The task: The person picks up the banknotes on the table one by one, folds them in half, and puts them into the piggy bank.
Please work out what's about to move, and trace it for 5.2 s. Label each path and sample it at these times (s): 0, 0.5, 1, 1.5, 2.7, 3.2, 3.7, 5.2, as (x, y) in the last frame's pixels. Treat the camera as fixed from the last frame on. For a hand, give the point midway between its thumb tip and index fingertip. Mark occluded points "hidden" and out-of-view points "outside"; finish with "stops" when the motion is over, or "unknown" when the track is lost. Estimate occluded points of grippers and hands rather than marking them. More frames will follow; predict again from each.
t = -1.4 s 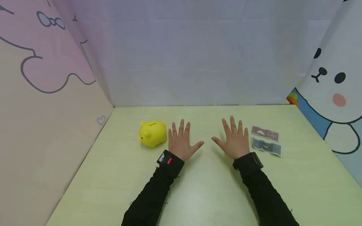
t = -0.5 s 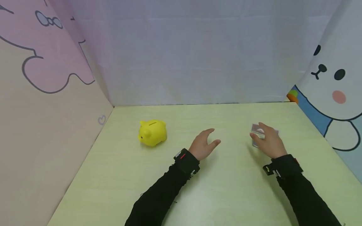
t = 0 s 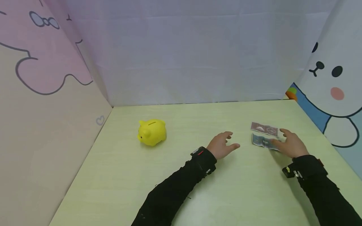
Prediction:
blue-green banknote: (265, 143) (266, 142) (269, 143) (269, 143) (256, 140) (249, 139) (242, 131) (212, 123)
left hand: (235, 139) (245, 141) (245, 142) (246, 143) (244, 143) (237, 141) (228, 135) (201, 122)
right hand: (274, 134) (278, 140) (277, 144) (277, 144) (266, 134) (258, 133) (254, 128) (224, 123)

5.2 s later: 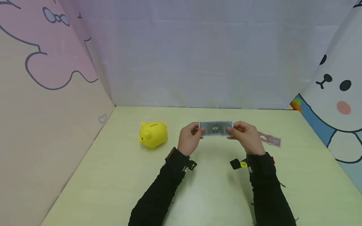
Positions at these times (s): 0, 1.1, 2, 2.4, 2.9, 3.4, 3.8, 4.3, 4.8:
right hand: (228, 130) (223, 128) (219, 129) (219, 129) (220, 127) (216, 130) stops

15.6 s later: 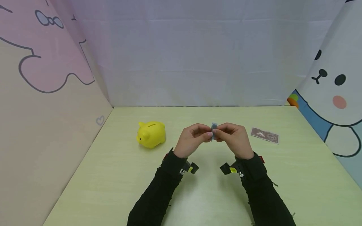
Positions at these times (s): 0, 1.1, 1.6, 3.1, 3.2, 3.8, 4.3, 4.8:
left hand: (211, 132) (211, 134) (211, 134) (214, 138) (214, 139) (215, 139) (214, 139) (211, 137)

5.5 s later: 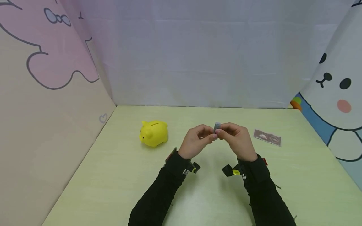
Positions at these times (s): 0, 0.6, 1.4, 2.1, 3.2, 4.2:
yellow piggy bank: (154, 134) (154, 134) (154, 134) (155, 133) (166, 135) (180, 140)
left hand: (216, 134) (203, 123) (167, 118) (149, 122) (161, 126) (177, 132)

